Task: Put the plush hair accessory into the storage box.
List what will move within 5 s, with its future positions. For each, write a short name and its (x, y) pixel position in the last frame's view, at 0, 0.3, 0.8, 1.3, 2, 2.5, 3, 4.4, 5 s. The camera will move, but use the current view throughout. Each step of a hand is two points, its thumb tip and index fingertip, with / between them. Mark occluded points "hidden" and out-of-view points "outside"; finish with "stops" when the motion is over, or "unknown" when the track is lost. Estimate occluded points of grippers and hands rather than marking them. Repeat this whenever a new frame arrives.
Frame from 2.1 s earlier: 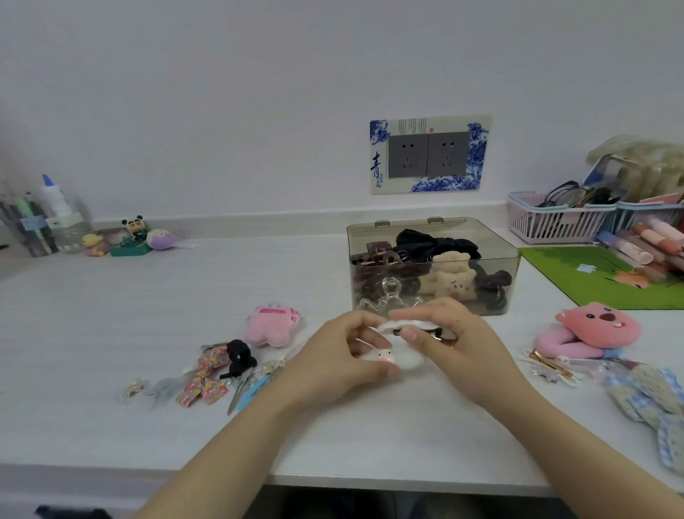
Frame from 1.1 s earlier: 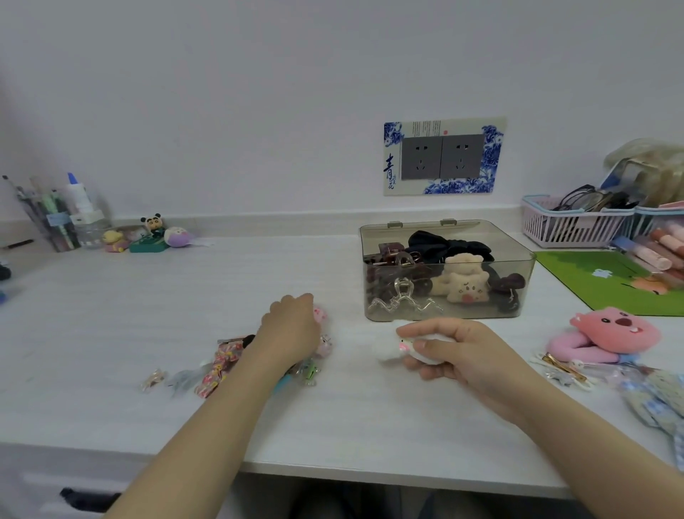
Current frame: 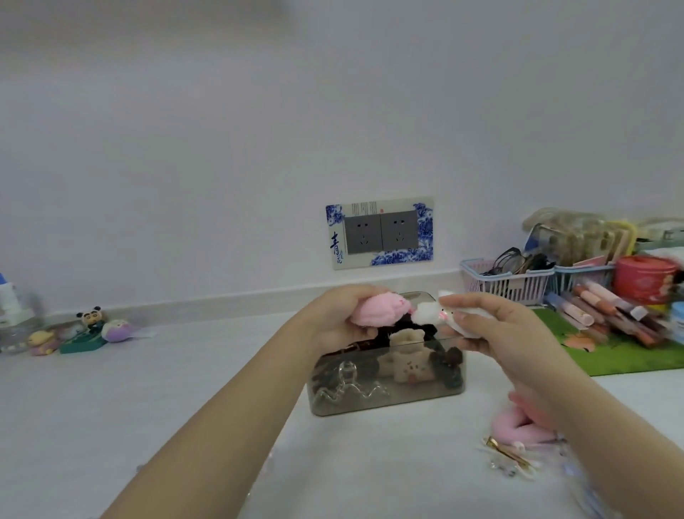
white plush hair clip: (445, 315) (473, 309) (435, 313) (376, 318) (383, 326) stops
light pink round plush hair accessory: (381, 310) (388, 333) (391, 368) (386, 369) stops
pink beaver plush hair accessory: (527, 418) (527, 418) (527, 418) (527, 418) (527, 418) (527, 418) (538, 405) (423, 332) (420, 352)
left hand: (384, 294)/(397, 297) (403, 331)/(404, 313) (406, 350)/(407, 353) (344, 299)/(363, 299) (349, 308)/(365, 311) (436, 344)/(447, 344) (512, 397)/(504, 386) (415, 306)/(422, 311) (399, 336)/(413, 338)
right hand: (455, 314)/(438, 303) (482, 310)/(466, 299) (447, 300)/(428, 302) (381, 310)/(372, 292) (378, 308)/(370, 302) (503, 375)/(480, 349) (534, 401)/(523, 361) (427, 324)/(427, 321) (417, 332)/(418, 337)

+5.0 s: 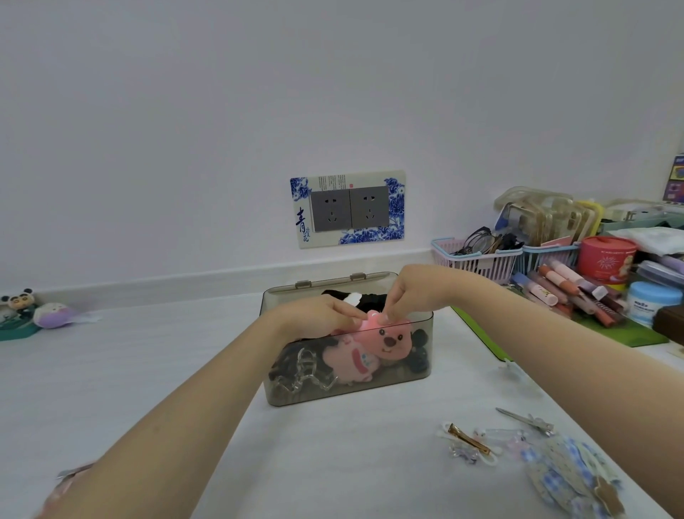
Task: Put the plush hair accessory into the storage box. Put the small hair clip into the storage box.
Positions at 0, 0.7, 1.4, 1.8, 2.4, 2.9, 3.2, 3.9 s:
pink beaver plush hair accessory: (384, 338) (385, 336) (376, 309) (396, 280) (387, 333) (386, 346) (385, 342) (387, 334)
left hand: (362, 321)/(378, 323) (364, 308)/(355, 337) (345, 301)/(359, 290) (368, 283)/(378, 289) (363, 286)/(379, 297) (378, 290)/(387, 318) (377, 284)/(384, 311) (430, 359)/(438, 373)
right hand: (381, 316)/(382, 322) (380, 315)/(375, 316) (377, 286)/(374, 286) (385, 251)/(389, 254) (380, 301)/(375, 305) (388, 317)/(387, 318) (394, 307)/(386, 308) (471, 356)/(453, 340)

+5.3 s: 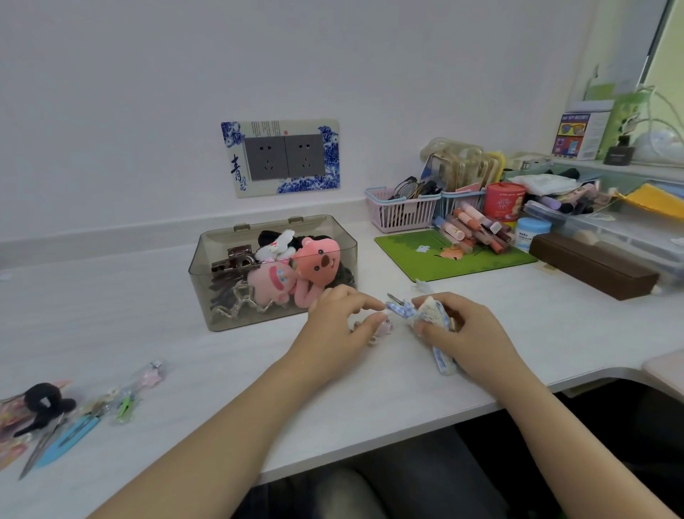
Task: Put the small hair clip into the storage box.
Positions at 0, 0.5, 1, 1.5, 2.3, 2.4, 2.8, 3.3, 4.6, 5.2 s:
blue plaid bow with star: (411, 311) (385, 313) (324, 274) (247, 204) (248, 243) (249, 242) stops
blue plaid bow: (437, 336) (426, 336) (383, 279) (295, 206) (270, 236) (270, 235) (284, 236) stops
bunch of small bow and star hair clips: (382, 329) (382, 329) (382, 329) (382, 329) (382, 329) (382, 329) (382, 329) (353, 331) (391, 311) (402, 306)
left hand: (384, 309)/(389, 303) (375, 297)/(379, 298) (320, 265)/(313, 255) (245, 204)/(247, 195) (244, 232)/(248, 226) (249, 231)/(249, 231) (254, 214)/(262, 218) (345, 337)/(342, 313) (380, 290)/(380, 277) (399, 275)/(411, 265)
right hand: (417, 323)/(411, 305) (396, 327)/(388, 297) (355, 272)/(335, 249) (284, 183)/(277, 193) (260, 232)/(256, 224) (259, 228)/(255, 222) (273, 209)/(262, 210) (352, 316)/(342, 306) (377, 290)/(370, 292) (397, 278)/(383, 279)

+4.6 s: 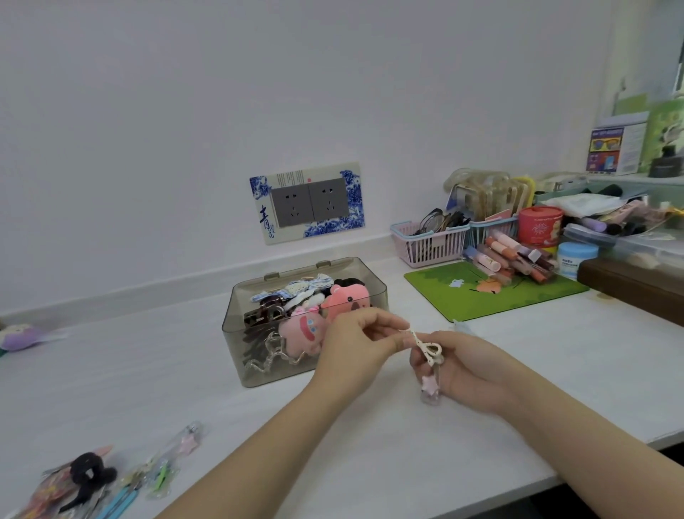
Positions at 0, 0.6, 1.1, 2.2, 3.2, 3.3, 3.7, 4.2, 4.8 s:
bunch of small bow and star hair clips: (429, 364) (436, 358) (464, 338) (507, 330) (511, 334) (511, 333) (459, 312) (332, 266) (298, 297)
silver metal hair clip: (438, 347) (438, 347) (438, 347) (440, 319) (460, 334) (457, 329) (402, 272) (277, 270) (269, 295)
left hand: (415, 340)/(413, 327) (434, 320)/(445, 309) (416, 311)/(434, 306) (448, 320)/(457, 314) (460, 328)/(467, 322) (456, 323)/(464, 317) (401, 263)/(406, 254) (283, 269)/(280, 271) (276, 295)/(279, 287)
right hand: (411, 339)/(403, 342) (431, 323)/(417, 326) (449, 308)/(442, 307) (490, 299)/(488, 297) (494, 301)/(495, 301) (492, 302)/(493, 302) (439, 283)/(433, 279) (308, 243)/(308, 245) (300, 282)/(281, 277)

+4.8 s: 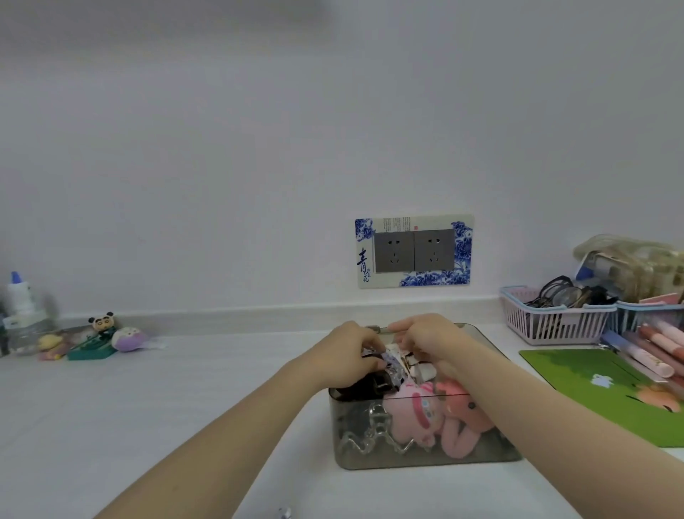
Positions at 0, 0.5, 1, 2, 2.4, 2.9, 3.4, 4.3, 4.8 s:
pale pink and clear small hair clips: outside outside outside (289, 483) (291, 468) (305, 452) (272, 481) (273, 483) outside
pink floral fabric bow clip: hidden hidden outside hidden hidden outside (177, 518) outside outside
left hand: (384, 359)/(384, 347) (338, 416)/(350, 397) outside/(283, 489) outside/(245, 456) (216, 504)/(227, 453) (212, 505)/(225, 459) (211, 500)/(224, 451) (206, 498)/(216, 450) (207, 496)/(214, 448)
right hand: (409, 346)/(385, 334) (364, 380)/(342, 365) (284, 509)/(259, 498) (273, 490)/(270, 476) (276, 470)/(272, 465) (293, 452)/(279, 448) (230, 514)/(258, 492) (266, 513)/outside outside

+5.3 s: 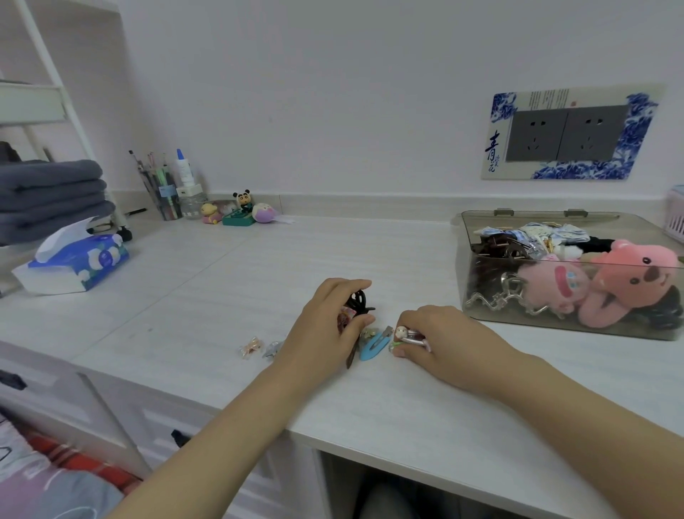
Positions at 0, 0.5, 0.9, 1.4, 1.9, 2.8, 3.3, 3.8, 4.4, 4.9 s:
pale pink and clear small hair clips: (410, 336) (426, 301) (426, 303) (427, 302) (437, 291) (588, 172) (590, 213) (560, 243) hidden hidden
small green hair clip: (395, 345) (414, 305) (415, 308) (415, 306) (427, 294) (565, 180) hidden hidden hidden hidden
black knotted hair clip: (358, 304) (359, 300) (366, 311) (372, 322) (391, 307) (483, 187) (540, 221) hidden hidden hidden
blue snap hair clip: (374, 346) (374, 346) (373, 347) (385, 337) (395, 327) (494, 218) (530, 248) (524, 260) hidden hidden
pink floral fabric bow clip: (344, 319) hidden hidden hidden (345, 340) (350, 320) (350, 320) (350, 320) (350, 320) (336, 320)
left hand: (368, 310)/(371, 279) (369, 305)/(375, 303) (392, 341)/(369, 320) (393, 337)/(379, 326) (412, 325)/(400, 316) (518, 210)/(500, 211) (554, 252)/(546, 243) (549, 252)/(547, 240) (463, 237)/(470, 244) (338, 327)/(331, 280)
right hand: (387, 339)/(399, 334) (411, 295)/(421, 309) (411, 296)/(425, 311) (413, 296)/(425, 311) (425, 282)/(431, 296) (565, 165)/(582, 198) (560, 227)/(588, 229) (557, 243)/(546, 241) (474, 249)/(462, 249) (346, 341)/(338, 290)

